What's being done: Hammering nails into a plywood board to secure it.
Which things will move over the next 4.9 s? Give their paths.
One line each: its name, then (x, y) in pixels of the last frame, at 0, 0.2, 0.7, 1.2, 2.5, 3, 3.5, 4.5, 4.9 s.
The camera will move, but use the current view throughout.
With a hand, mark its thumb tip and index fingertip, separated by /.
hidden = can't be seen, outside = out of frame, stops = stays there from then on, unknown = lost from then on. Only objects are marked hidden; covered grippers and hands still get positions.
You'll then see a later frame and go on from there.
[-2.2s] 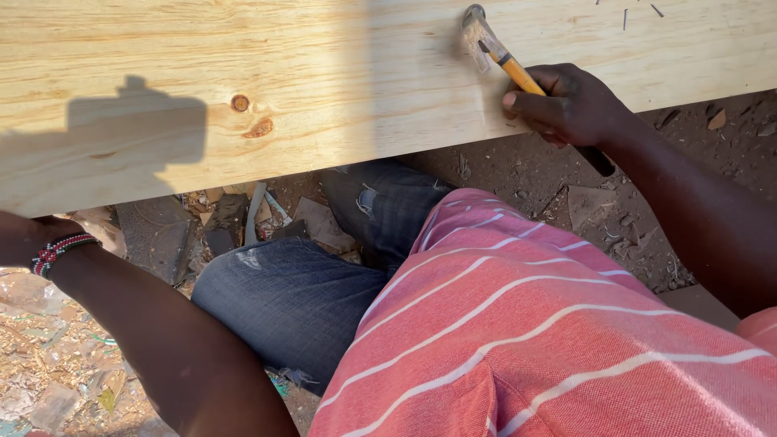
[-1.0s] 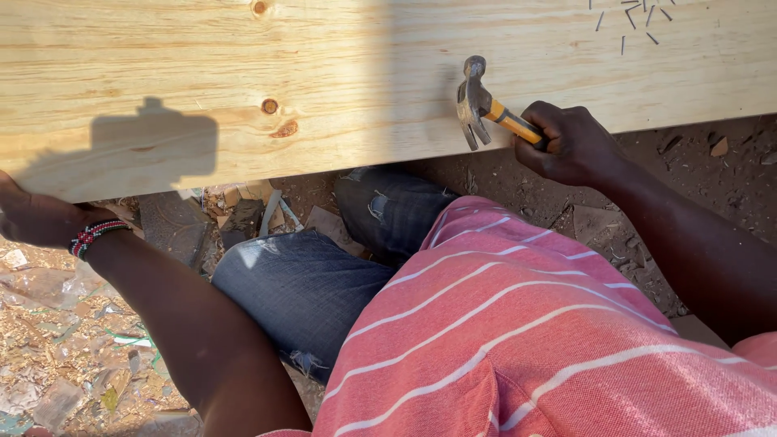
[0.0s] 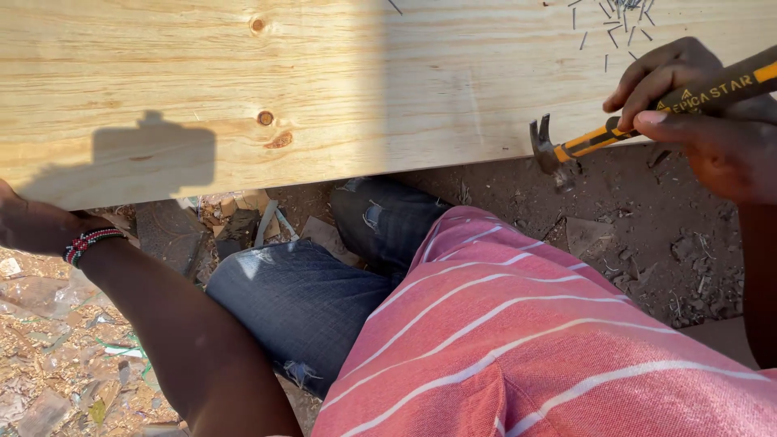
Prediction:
claw hammer with yellow and black handle: (643, 119) (621, 88) (550, 72) (602, 89) (638, 40) (569, 45) (513, 50) stops
left hand: outside outside outside outside outside outside/(22, 182) outside/(17, 174) outside outside
right hand: (650, 111)/(639, 121) (588, 70)/(607, 107) (506, 78)/(536, 103) (628, 51)/(642, 87) (573, 33)/(590, 43) outside (487, 97)/(495, 42) (477, 173)/(480, 110) (472, 176)/(476, 114)

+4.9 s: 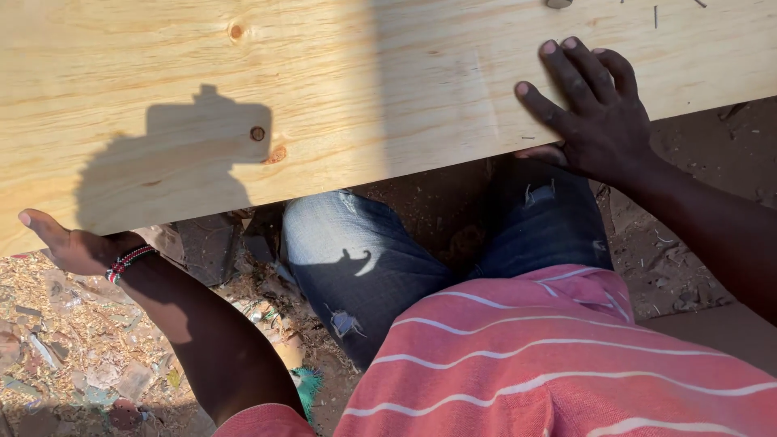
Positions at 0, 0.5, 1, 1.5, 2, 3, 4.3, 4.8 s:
left hand: (22, 228)/(37, 211) (28, 222)/(30, 197) (25, 219)/(25, 211) (29, 220)/(30, 214) (24, 225)/(32, 222) (29, 202)/(16, 214) (485, 131)/(514, 75) (424, 169)/(418, 161)
right hand: (514, 157)/(516, 86) (510, 168)/(513, 94) (512, 154)/(518, 89) (510, 160)/(519, 90) (509, 160)/(519, 89) (509, 147)/(514, 84) (513, 139)/(519, 79) (506, 138)/(517, 78)

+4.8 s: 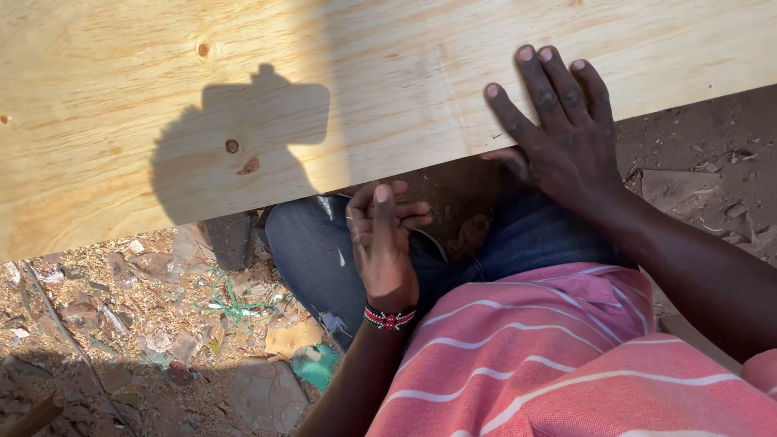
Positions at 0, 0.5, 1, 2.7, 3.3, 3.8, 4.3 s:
claw hammer with yellow and black handle: hidden hidden hidden hidden (579, 10) (483, 52) (437, 77)
left hand: (380, 197)/(381, 182) (336, 194)/(340, 173) (316, 165)/(345, 149) (321, 177)/(342, 174) (317, 172)/(344, 164) (320, 172)/(342, 157) (367, 168)/(371, 154)

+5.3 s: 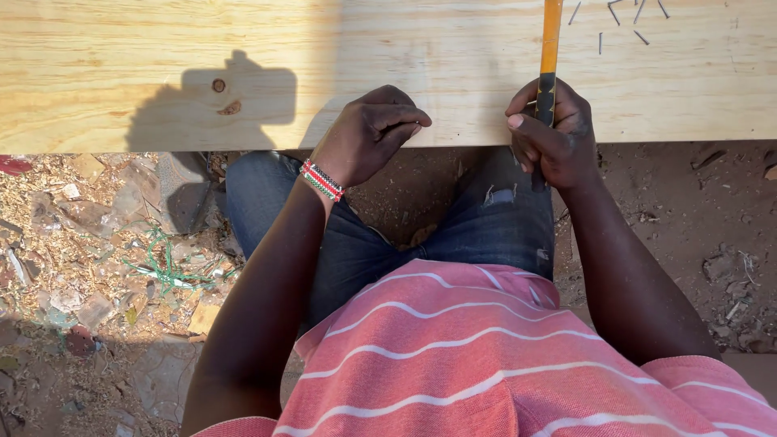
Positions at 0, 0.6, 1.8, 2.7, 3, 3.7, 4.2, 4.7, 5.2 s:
claw hammer with yellow and black handle: (549, 67) (572, 133) (399, 166) (361, 78) (328, 74) (324, 64) (323, 66) (318, 67) (319, 73)
small steel nail: hidden hidden (338, 136) (322, 141) stops
left hand: (415, 129)/(425, 124) (341, 133)/(348, 134) (337, 135)/(329, 134) (319, 138)/(333, 134) (179, 96)/(111, 96) (45, 120)/(50, 118) (14, 124)/(56, 126) (29, 129)/(57, 131) outside/(34, 163)
right hand: (514, 121)/(516, 113) (544, 211)/(512, 146) (426, 218)/(402, 172) (356, 118)/(350, 77) (332, 115)/(326, 77) (329, 113)/(328, 75) (325, 112)/(325, 74) (320, 115)/(321, 75) (319, 119)/(324, 85)

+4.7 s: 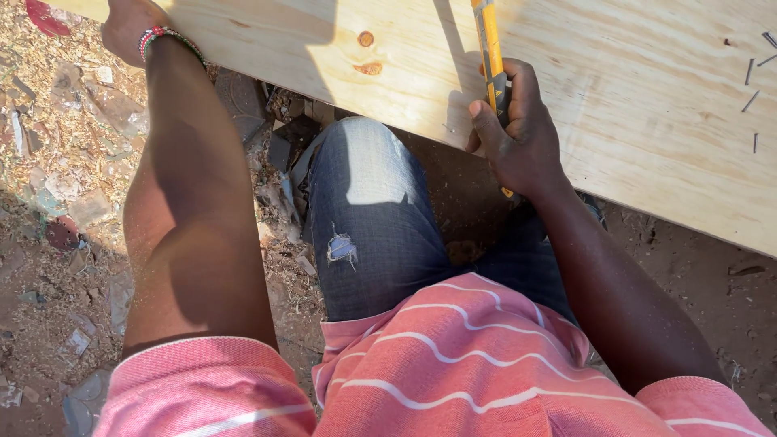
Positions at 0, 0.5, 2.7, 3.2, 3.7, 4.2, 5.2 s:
claw hammer with yellow and black handle: (492, 58) (490, 63) (507, 96) (493, 72) (492, 69) (500, 62) (512, 67)
left hand: outside/(139, 10) outside/(105, 31) outside (154, 52)/(139, 39) unknown
right hand: (471, 104)/(486, 67) (470, 107)/(482, 77) (493, 154)/(510, 108) (474, 120)/(492, 83) (474, 114)/(485, 86) (478, 108)/(489, 82) (492, 115)/(500, 85)

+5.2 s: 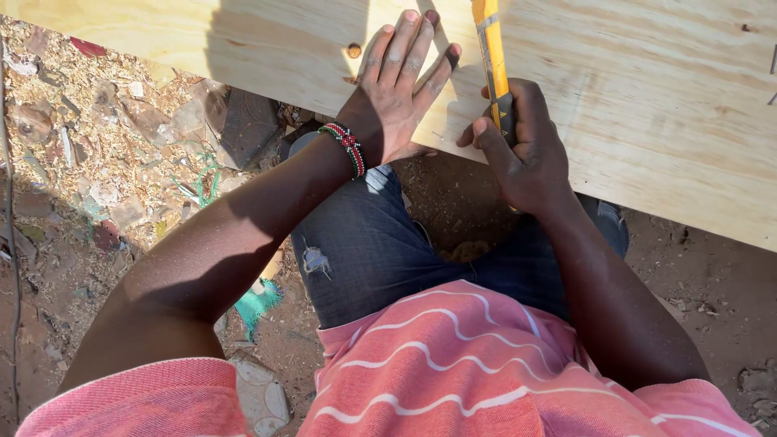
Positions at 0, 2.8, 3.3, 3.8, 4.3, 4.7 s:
claw hammer with yellow and black handle: (495, 70) outside outside outside (559, 38) (505, 143)
left hand: (442, 135)/(454, 41) (435, 96)/(464, 24) (424, 104)/(460, 27) (434, 67)/(466, 9) (425, 93)/(450, 19) (422, 118)/(443, 18)

